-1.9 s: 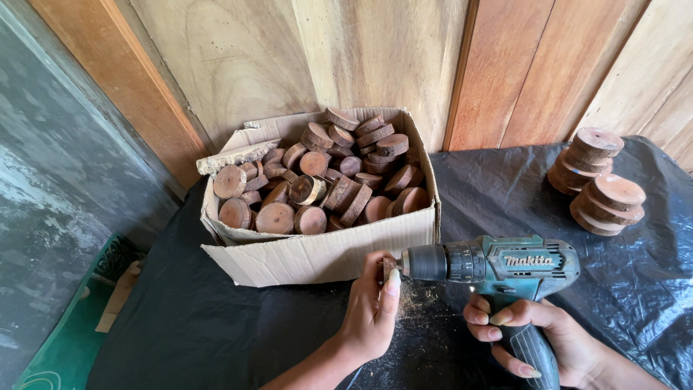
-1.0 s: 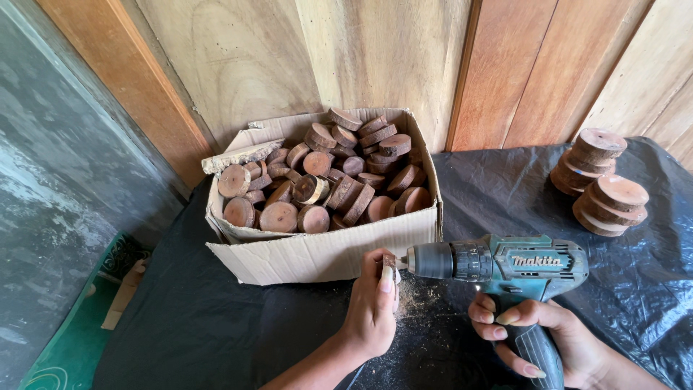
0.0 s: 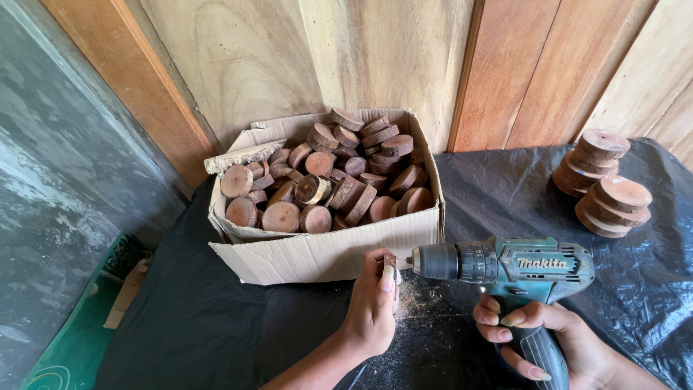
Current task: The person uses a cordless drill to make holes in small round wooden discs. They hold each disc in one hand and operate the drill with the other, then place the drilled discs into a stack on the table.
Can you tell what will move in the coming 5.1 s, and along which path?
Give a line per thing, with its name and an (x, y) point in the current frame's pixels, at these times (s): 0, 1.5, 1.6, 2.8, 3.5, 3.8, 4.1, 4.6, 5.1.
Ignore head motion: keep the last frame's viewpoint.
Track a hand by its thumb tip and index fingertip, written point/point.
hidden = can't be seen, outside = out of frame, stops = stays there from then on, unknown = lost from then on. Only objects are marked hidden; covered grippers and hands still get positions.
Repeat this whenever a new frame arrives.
teal Makita cordless drill: (526, 282) (521, 282) (520, 282) (518, 281) (519, 281) (521, 281) (530, 281) (515, 277) (500, 281)
reddish round wooden disc: (390, 266) (391, 267) (391, 268) (394, 269) (389, 266) (388, 265) (375, 261) (352, 264) (354, 260)
left hand: (387, 274)/(400, 270) (389, 275)/(402, 268) (389, 274)/(401, 269) (398, 277)/(406, 272) (386, 270)/(399, 267) (386, 271)/(397, 266) (372, 261)/(389, 261) (324, 259)/(363, 253) (329, 254)/(366, 255)
right hand: (515, 322)/(498, 314) (511, 322)/(494, 313) (513, 322)/(495, 313) (509, 321)/(492, 313) (513, 321)/(494, 314) (514, 321)/(496, 312) (519, 319)/(501, 308) (515, 318)/(487, 308) (503, 314)/(475, 310)

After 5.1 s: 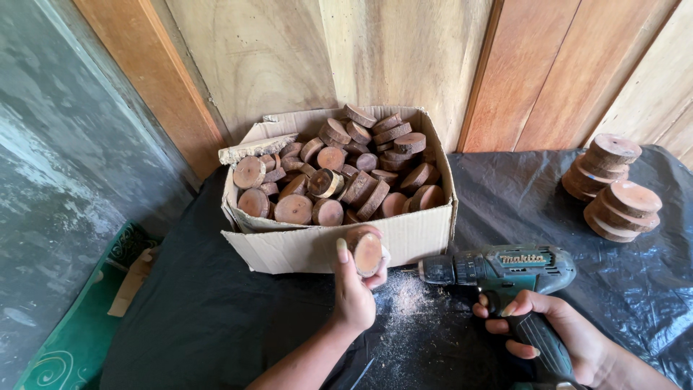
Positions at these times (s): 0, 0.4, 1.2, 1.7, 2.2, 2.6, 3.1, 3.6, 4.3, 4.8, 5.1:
teal Makita cordless drill: (515, 276) (509, 276) (497, 284) (503, 289) stops
reddish round wooden disc: (366, 253) (400, 256) (395, 265) (385, 265) (400, 262) (431, 269) (417, 285) (442, 261) (447, 278) (492, 269) (639, 178)
left hand: (342, 247)/(378, 249) (377, 247)/(420, 262) (372, 237)/(426, 249) (392, 244)/(412, 260) (421, 282)/(425, 249) (416, 274)/(427, 232) (444, 294)/(422, 279) (439, 294)/(412, 234) (455, 305)/(427, 259) (455, 301)/(430, 252) (423, 270)/(421, 271)
right hand: (510, 312)/(482, 308) (501, 301)/(482, 310) (500, 308)/(525, 332) (490, 309)/(528, 303) (439, 271)/(450, 268) (424, 297)/(424, 282) (437, 301)/(422, 278) (459, 271)/(447, 253) (459, 290)/(432, 250) (479, 297)/(471, 257) (582, 179)/(609, 161)

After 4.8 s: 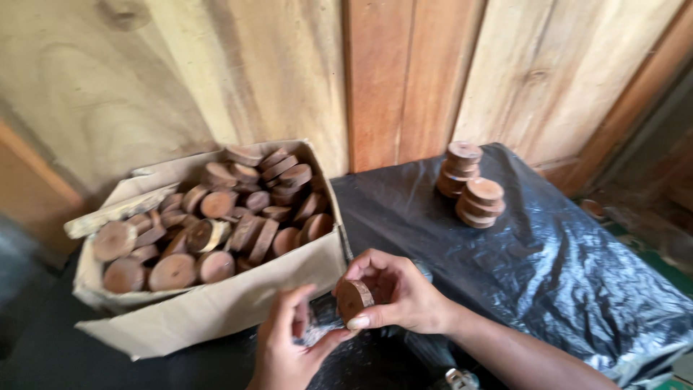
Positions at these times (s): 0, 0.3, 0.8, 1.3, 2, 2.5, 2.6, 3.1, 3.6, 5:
reddish round wooden disc: (354, 300) (458, 185) (474, 183) (473, 191) stops
round wooden disc with dark bark: (205, 235) (205, 235) (205, 235) (205, 235) (205, 235) (205, 235) (207, 231) (220, 209) (278, 273) (315, 317)
left hand: (346, 331)/(316, 289) (312, 310)/(313, 310) (306, 305)/(307, 320) (298, 303)/(288, 334) (292, 297)/(291, 308) (235, 262)/(221, 211) (240, 270)/(236, 206) (228, 236)/(214, 193) (278, 308)/(272, 254) (320, 343)/(340, 290)
right hand: (357, 325)/(349, 286) (428, 190)/(443, 172) (449, 186)/(476, 173) (411, 202)/(416, 204) (370, 261)/(374, 261) (370, 260)/(373, 262) (369, 258)/(373, 261) (388, 232)/(393, 232) (385, 229)/(392, 234) (314, 362)/(308, 284)

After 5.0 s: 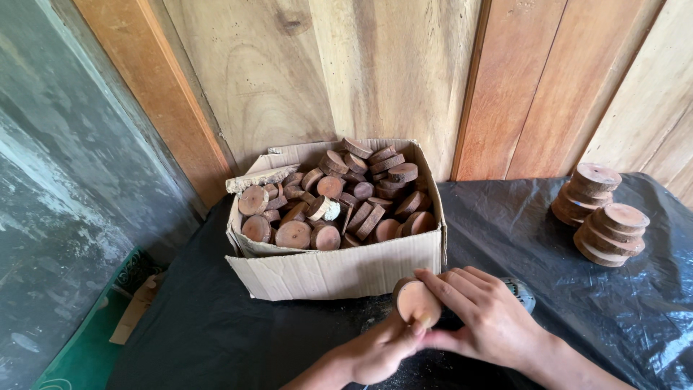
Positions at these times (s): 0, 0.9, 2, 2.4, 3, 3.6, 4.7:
teal Makita cordless drill: (513, 299) (513, 299) (486, 313) (485, 314) (516, 317) (637, 320) (522, 301)
round wooden disc with dark bark: (417, 303) (397, 287) (383, 276) (382, 275) (376, 276) (385, 276) (388, 284)
left hand: (426, 325)/(446, 286) (377, 268)/(410, 310) (365, 266)/(402, 289) (366, 264)/(400, 293) (360, 262)/(395, 284) (368, 271)/(405, 288) (374, 277)/(403, 296)
right hand: (413, 342)/(419, 269) (477, 266)/(476, 242) (490, 347)/(483, 351) (486, 332)/(489, 349) (536, 333)/(532, 372) (672, 344)/(581, 320) (522, 333)/(482, 324)

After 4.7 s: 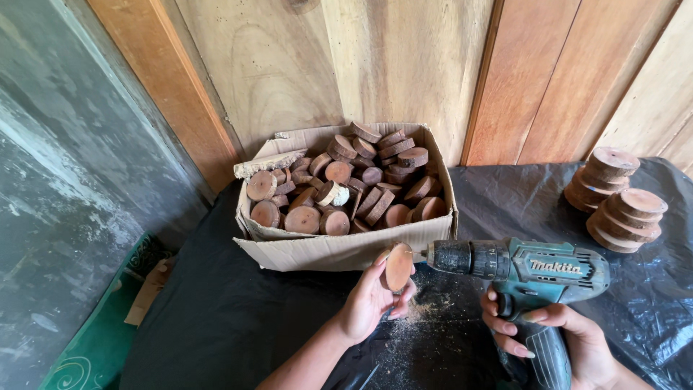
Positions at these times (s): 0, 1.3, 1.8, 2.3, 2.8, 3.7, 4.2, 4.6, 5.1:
left hand: (383, 260)/(411, 279) (386, 262)/(419, 271) (387, 264)/(414, 271) (389, 268)/(407, 261) (389, 268)/(409, 275) stops
right hand: (532, 315)/(491, 306) (516, 307)/(490, 307) stops

